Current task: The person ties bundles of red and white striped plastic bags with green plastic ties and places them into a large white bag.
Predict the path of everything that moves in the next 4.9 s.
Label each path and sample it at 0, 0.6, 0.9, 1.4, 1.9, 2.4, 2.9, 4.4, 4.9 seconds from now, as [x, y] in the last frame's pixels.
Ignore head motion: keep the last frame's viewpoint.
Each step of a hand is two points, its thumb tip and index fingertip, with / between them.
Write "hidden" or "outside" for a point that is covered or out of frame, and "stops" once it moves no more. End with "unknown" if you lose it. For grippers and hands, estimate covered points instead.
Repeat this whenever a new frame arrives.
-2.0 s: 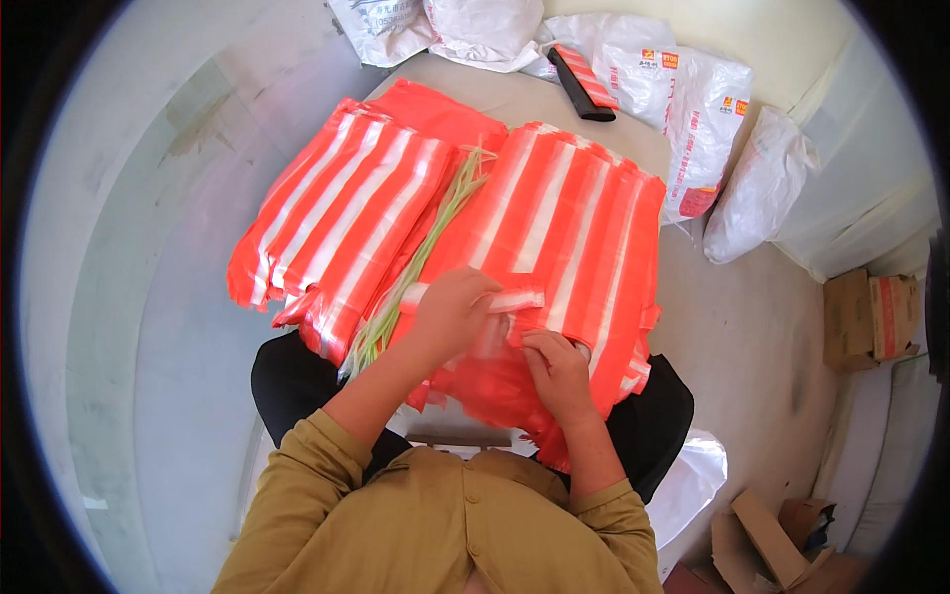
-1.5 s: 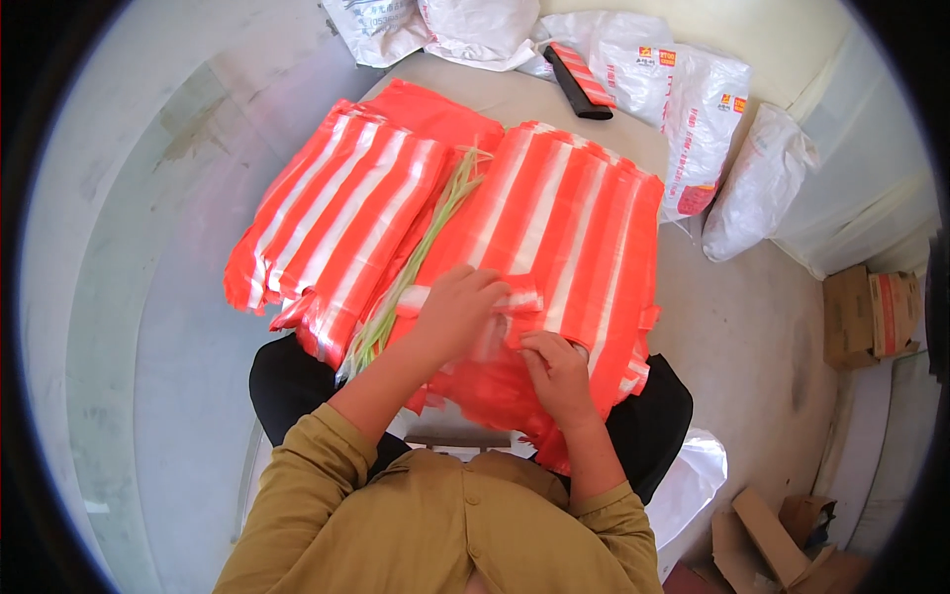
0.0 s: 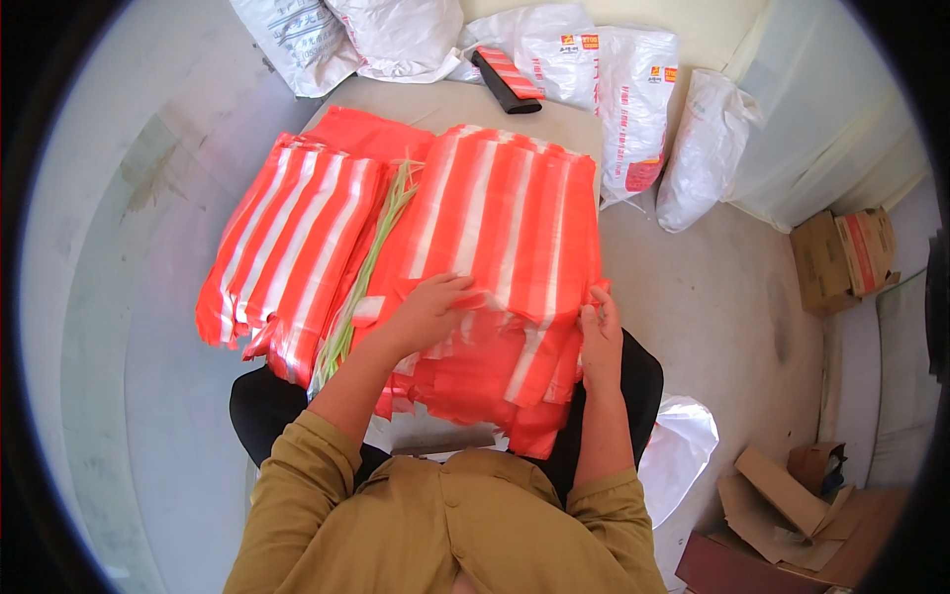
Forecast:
left hand: [460, 312]/[473, 286] [457, 328]/[481, 304] [450, 331]/[485, 305] [450, 340]/[485, 314] [443, 342]/[473, 320] [441, 339]/[479, 319] [447, 329]/[471, 320] [452, 304]/[454, 289] [443, 321]/[461, 298]
right hand: [585, 306]/[591, 289] [561, 356]/[568, 327] [553, 329]/[543, 314] [532, 307]/[505, 285] [506, 303]/[481, 279] [488, 292]/[479, 276] [469, 297]/[465, 276] [486, 327]/[478, 312] [488, 325]/[476, 304]

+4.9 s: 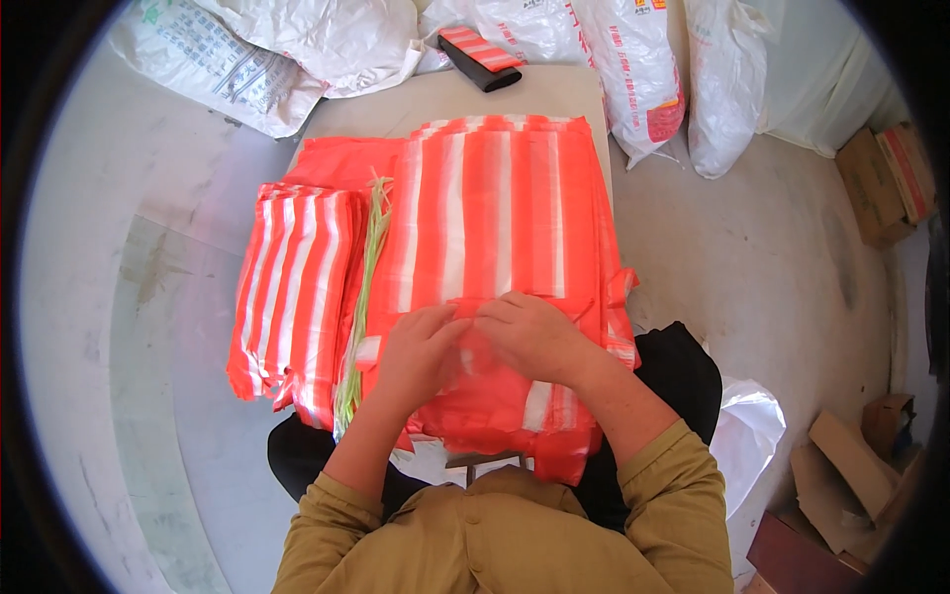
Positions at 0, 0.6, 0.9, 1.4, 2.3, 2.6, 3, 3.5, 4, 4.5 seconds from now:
bundle of red and white striped plastic bags: [494, 235] [495, 234] [495, 232] [494, 234] [493, 270] [490, 268] [493, 268] stops
left hand: [450, 348]/[463, 321] [449, 334]/[461, 312] [447, 330]/[459, 308] [415, 331]/[426, 306] [418, 360]/[416, 344] [420, 332]/[415, 343] [423, 322]/[417, 335] [405, 324]/[405, 327] stops
right hand: [499, 345]/[480, 325] [495, 339]/[480, 319] [496, 334]/[483, 318] [497, 329]/[484, 316] [518, 346]/[525, 345] [518, 317]/[530, 318] [571, 320]/[569, 298] [575, 308]/[584, 310] [579, 302]/[587, 305] [600, 307]/[598, 297]

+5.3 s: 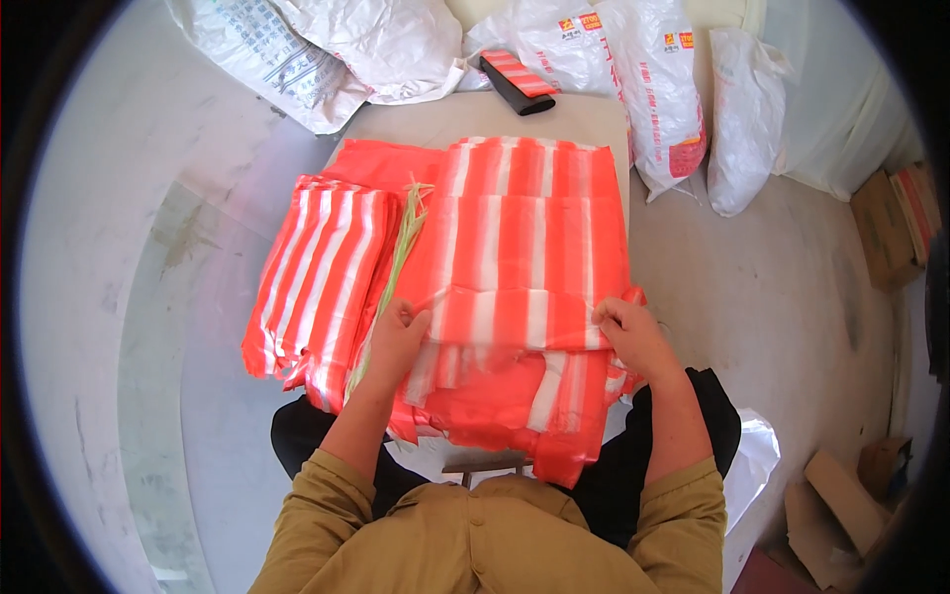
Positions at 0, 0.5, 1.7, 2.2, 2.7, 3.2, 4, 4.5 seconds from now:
bundle of red and white striped plastic bags: [518, 275] [516, 276] [516, 285] [515, 305] [516, 303] [517, 306] [518, 312] [510, 314]
left hand: [423, 313]/[416, 312] [417, 342]/[421, 323] [416, 341]/[421, 328] [419, 306]/[412, 313] [421, 305]/[414, 298] [428, 320]/[412, 291] [427, 320]/[410, 292] [409, 317]/[398, 299]
right hand: [602, 321]/[601, 322] [607, 319]/[598, 317] [612, 329]/[606, 315] [609, 293]/[613, 278] [608, 310]/[601, 291] [611, 300]/[605, 280] [619, 328]/[615, 294] [615, 330]/[611, 298]

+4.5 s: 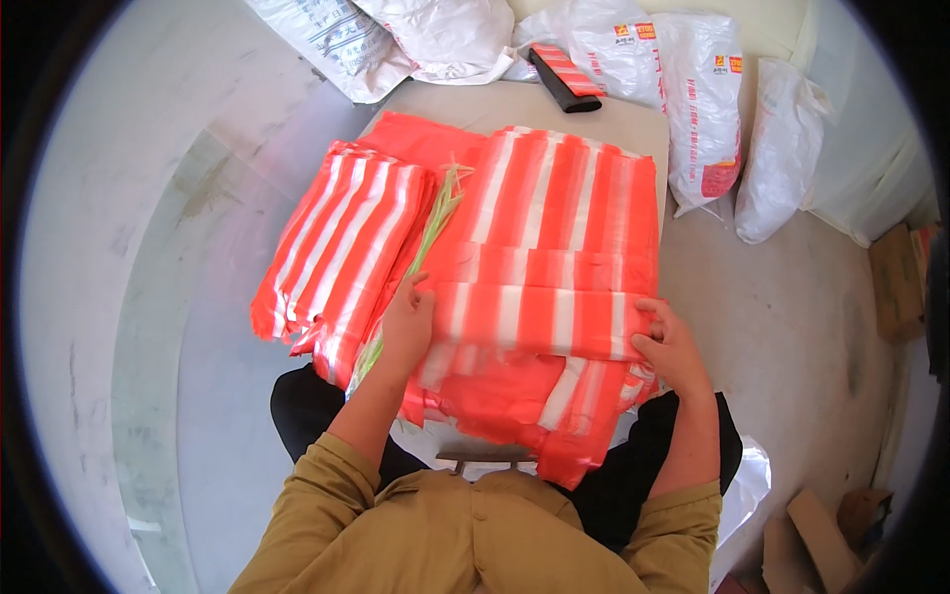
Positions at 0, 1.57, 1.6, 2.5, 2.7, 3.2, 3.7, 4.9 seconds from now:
bundle of red and white striped plastic bags: [537, 309] [540, 320] [541, 320] [544, 306] [541, 305] [540, 301] [550, 300] [573, 318]
left hand: [434, 297]/[425, 277] [466, 341]/[487, 321] [464, 342]/[485, 324] [508, 332]/[528, 290] [513, 328]/[527, 289] [503, 321]/[520, 285] [489, 315]/[509, 286] [542, 394]/[537, 340]
right hand: [638, 340]/[638, 308] [608, 364]/[595, 328] [614, 365]/[602, 330] [573, 334]/[572, 294] [554, 339]/[551, 297] [566, 323]/[554, 291] [611, 322]/[603, 296] [579, 319]/[582, 285]

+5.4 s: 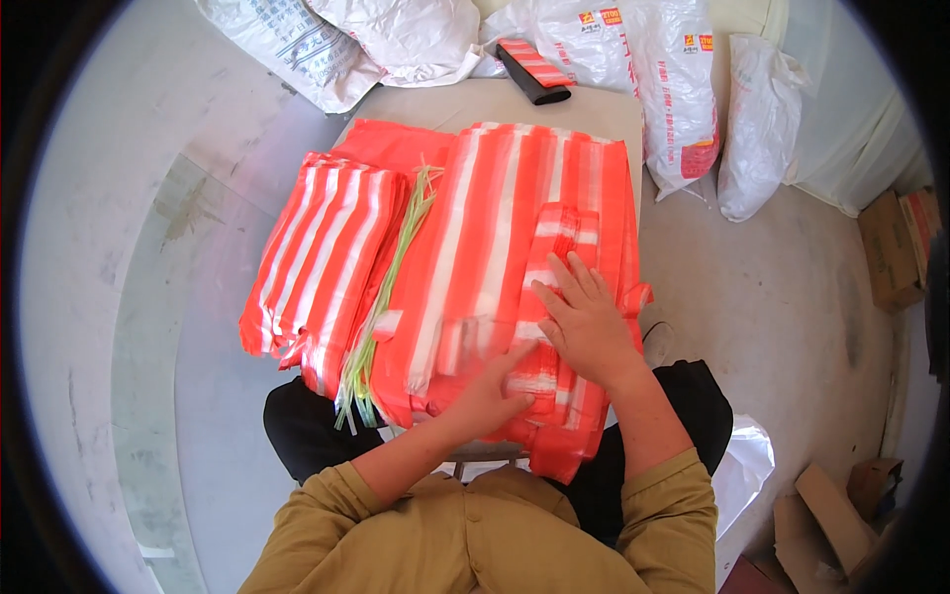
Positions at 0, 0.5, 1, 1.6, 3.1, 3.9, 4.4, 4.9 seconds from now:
left hand: [532, 401]/[534, 345] [535, 407]/[536, 352] [528, 412]/[550, 385] [521, 417]/[544, 395] [529, 432]/[545, 416] [534, 400]/[545, 353] [544, 431]/[563, 379] [544, 429]/[567, 381]
right hand: [547, 320]/[543, 287] [555, 314]/[552, 287] [555, 312]/[553, 281] [549, 311]/[549, 279] [521, 286]/[532, 242] [526, 316]/[525, 274] [564, 298]/[579, 249] [544, 306]/[570, 241]

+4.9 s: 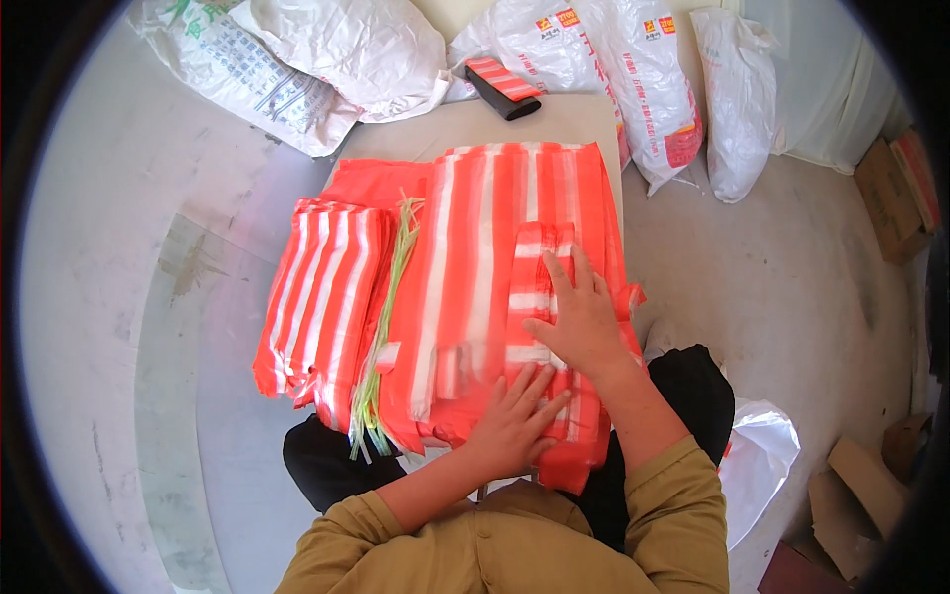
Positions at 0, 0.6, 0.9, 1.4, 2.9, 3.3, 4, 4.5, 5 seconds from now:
bundle of red and white striped plastic bags: [540, 327] [536, 319] [541, 326] hidden [522, 321] [508, 334] [535, 332] stops
green plastic tie: hidden hidden hidden [372, 367] [467, 291] [450, 258] [606, 322] [584, 338] [563, 283]
left hand: [551, 442]/[567, 392] [555, 447]/[576, 398] [504, 402]/[509, 366] [355, 352]/[355, 344] [513, 361]/[508, 341] [515, 362]/[513, 334] [535, 331]/[518, 304] [487, 330]/[493, 324] [498, 336]/[504, 332]

